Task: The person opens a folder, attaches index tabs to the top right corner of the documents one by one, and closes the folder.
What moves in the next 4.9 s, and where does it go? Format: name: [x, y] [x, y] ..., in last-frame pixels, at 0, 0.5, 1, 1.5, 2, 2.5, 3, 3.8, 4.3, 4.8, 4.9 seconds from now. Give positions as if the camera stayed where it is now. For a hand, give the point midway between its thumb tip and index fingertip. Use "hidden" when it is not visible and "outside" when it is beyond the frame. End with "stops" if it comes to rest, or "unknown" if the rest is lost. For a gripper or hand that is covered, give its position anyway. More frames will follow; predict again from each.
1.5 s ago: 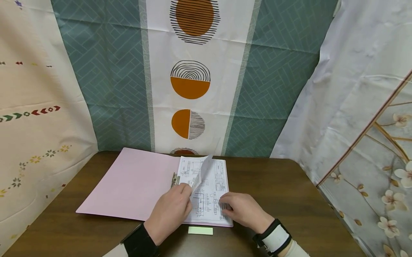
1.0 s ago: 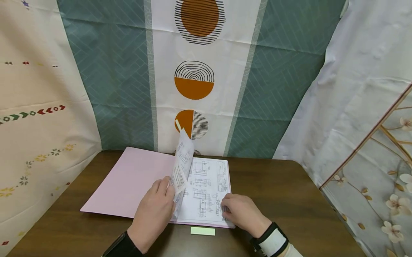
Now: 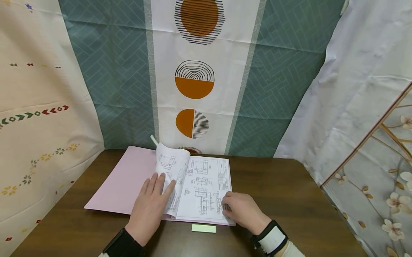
technical drawing sheet: [170, 173] [160, 178] [154, 178] [159, 181] stops
left hand: [163, 194] [188, 192] [186, 192] [187, 193] [187, 193] [187, 192] [188, 195] [201, 229] [198, 233] [197, 230] [198, 229]

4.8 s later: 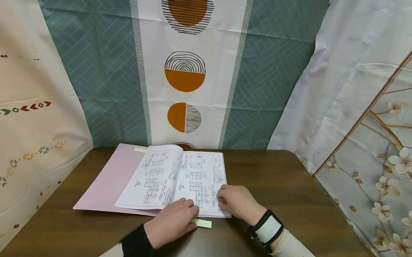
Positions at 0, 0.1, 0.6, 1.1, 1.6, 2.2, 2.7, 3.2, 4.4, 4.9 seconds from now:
green index tab pad: [202, 223] [202, 222] [205, 210] [202, 200] [202, 197] stops
left hand: [193, 224] [193, 223] [196, 213] [193, 202] [192, 199] [194, 199] stops
right hand: [216, 204] [216, 205] [216, 203] [214, 198] [203, 197] [200, 201] [202, 200] [203, 197] [205, 193] [205, 193]

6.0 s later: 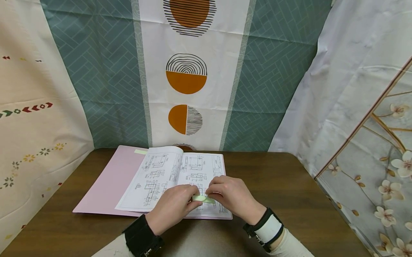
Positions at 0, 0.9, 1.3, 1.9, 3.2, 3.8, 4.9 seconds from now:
green index tab pad: [203, 200] [204, 202] [204, 203] [197, 202] [200, 224] stops
single green index tab: [202, 197] [203, 196] [202, 195] [205, 190] [207, 188] [207, 188] [214, 183]
left hand: [197, 203] [197, 206] [196, 207] [191, 206] [192, 227] [190, 228] [195, 201]
right hand: [205, 197] [207, 195] [207, 193] [210, 189] [212, 187] [212, 187] [216, 184]

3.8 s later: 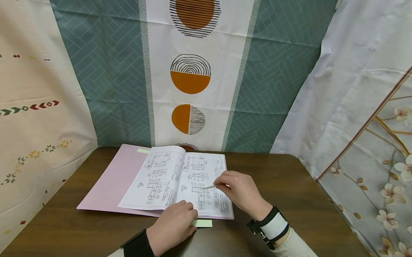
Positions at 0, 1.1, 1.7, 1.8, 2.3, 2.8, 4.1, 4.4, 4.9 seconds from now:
single green index tab: [209, 187] [215, 183] [223, 171] [223, 169] [223, 159] stops
left hand: [191, 227] [197, 200] [195, 203] stops
right hand: [214, 187] [218, 184] [225, 172] [226, 169] [225, 159] [224, 156] [224, 158] stops

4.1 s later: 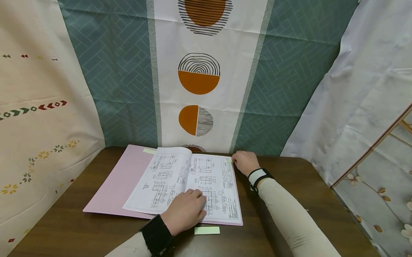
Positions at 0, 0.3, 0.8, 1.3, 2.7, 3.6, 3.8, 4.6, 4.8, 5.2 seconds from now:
left hand: [203, 208] [203, 208] [203, 208] [219, 183] [228, 168] [228, 168] [228, 168] [219, 189] [217, 197] [214, 210]
right hand: [233, 161] [232, 162] [232, 163] [232, 164] [232, 164] [232, 164] [232, 164] [231, 173] [231, 179] [232, 198]

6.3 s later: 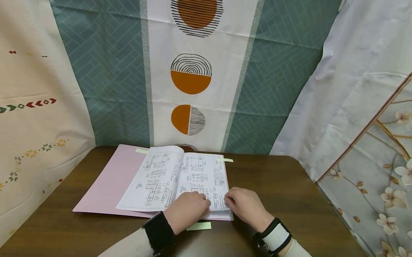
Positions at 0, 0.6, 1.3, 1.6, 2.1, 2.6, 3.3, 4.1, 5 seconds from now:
technical drawing sheet: [202, 181] [207, 184] [207, 185] [209, 185] [210, 185] [199, 178] [178, 172] [153, 176] [149, 178]
single green index tab: [225, 160] [225, 160] [225, 160] [225, 160] [229, 160] [211, 147] [185, 128] [143, 151] [139, 150]
left hand: [204, 211] [203, 208] [204, 209] [204, 206] [196, 192] [189, 187] [171, 191] [182, 195] [176, 198]
right hand: [224, 201] [226, 197] [225, 195] [225, 196] [220, 208] stops

